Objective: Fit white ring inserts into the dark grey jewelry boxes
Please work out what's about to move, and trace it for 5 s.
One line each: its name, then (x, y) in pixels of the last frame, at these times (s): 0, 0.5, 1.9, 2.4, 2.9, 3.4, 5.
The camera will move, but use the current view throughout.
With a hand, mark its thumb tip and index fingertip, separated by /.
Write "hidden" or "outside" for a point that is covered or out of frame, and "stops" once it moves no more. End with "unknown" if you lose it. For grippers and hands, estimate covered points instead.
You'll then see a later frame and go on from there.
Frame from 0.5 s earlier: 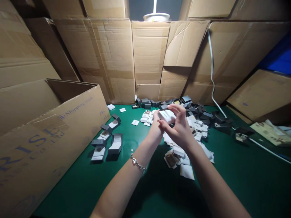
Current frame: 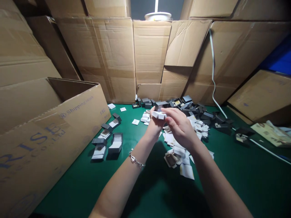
white folding ring insert: (159, 115) (165, 116) (164, 119) (165, 118) (164, 117) (160, 114) (156, 116)
right hand: (166, 118)/(160, 111) (166, 121)/(171, 117) (161, 122)/(164, 111) (161, 120)/(162, 110) (161, 121)/(162, 107) (161, 119)/(163, 112) (158, 120)/(158, 119)

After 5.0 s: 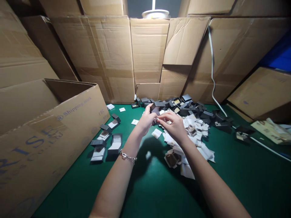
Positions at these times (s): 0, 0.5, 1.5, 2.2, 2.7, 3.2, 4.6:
dark grey hinged jewelry box: (155, 111) (155, 113) (158, 110) (156, 104) (157, 105) (161, 106) (156, 111)
white folding ring insert: (156, 116) (156, 115) (157, 113) (156, 108) (158, 110) (161, 111) (157, 112)
left hand: (157, 119)/(155, 103) (154, 120)/(151, 101) (162, 119)/(153, 101) (162, 117)/(149, 96) (163, 114)/(150, 98) (164, 115)/(154, 100) (155, 119)/(152, 101)
right hand: (157, 120)/(157, 119) (161, 117)/(158, 115) (162, 117)/(160, 115) (163, 115)/(162, 111) (163, 115)/(163, 110) (166, 111)/(164, 111) (164, 118)/(162, 116)

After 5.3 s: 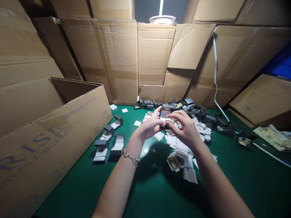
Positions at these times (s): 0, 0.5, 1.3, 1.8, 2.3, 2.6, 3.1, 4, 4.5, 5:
dark grey hinged jewelry box: (165, 116) (168, 115) (164, 115) (163, 117) (161, 116) (160, 112) (162, 111) (135, 103) (126, 105) (140, 104)
white folding ring insert: (165, 118) (166, 118) (163, 118) (162, 119) (161, 117) (160, 115) (162, 113) (135, 103) (126, 105) (140, 104)
small white square pad: (159, 136) (159, 136) (159, 136) (159, 136) (159, 136) (159, 136) (159, 136) (157, 135) (150, 132) (149, 130)
left hand: (165, 126)/(162, 106) (164, 110)/(168, 104) (163, 113)/(160, 105) (164, 113)/(160, 105) (161, 111)/(157, 106) (159, 111)/(156, 108) (166, 117)/(158, 107) (139, 107)/(137, 103) (130, 106)/(129, 103) (142, 108)/(144, 105)
right hand: (168, 121)/(167, 119) (165, 124)/(163, 123) (168, 121)/(166, 118) (166, 123)/(166, 123) (165, 125)/(165, 122) (166, 122)/(161, 117) (169, 119)/(165, 116) (158, 134)/(156, 134) (154, 134)/(150, 133) (147, 130)/(149, 129)

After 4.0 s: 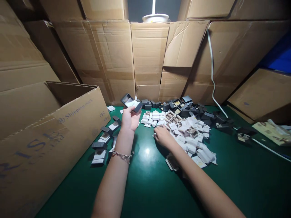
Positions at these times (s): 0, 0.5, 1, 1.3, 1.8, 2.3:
dark grey hinged jewelry box: (131, 104) (122, 106) (136, 105) (152, 108) (164, 118) (167, 119)
white folding ring insert: (131, 104) (122, 106) (136, 105) (153, 108) (164, 119) (166, 123)
small white square pad: (156, 135) (149, 132) (147, 130) (153, 124) (166, 113) (167, 116)
left hand: (135, 108)/(133, 104) (126, 107)/(125, 103) (138, 108)/(140, 105) (154, 111)/(154, 108) (167, 118)/(166, 112) (171, 127)/(167, 113)
right hand: (156, 134)/(155, 134) (152, 134)/(148, 133) (146, 130)/(148, 129) (150, 141)/(152, 138) (168, 116)/(169, 117) (168, 116)/(168, 113)

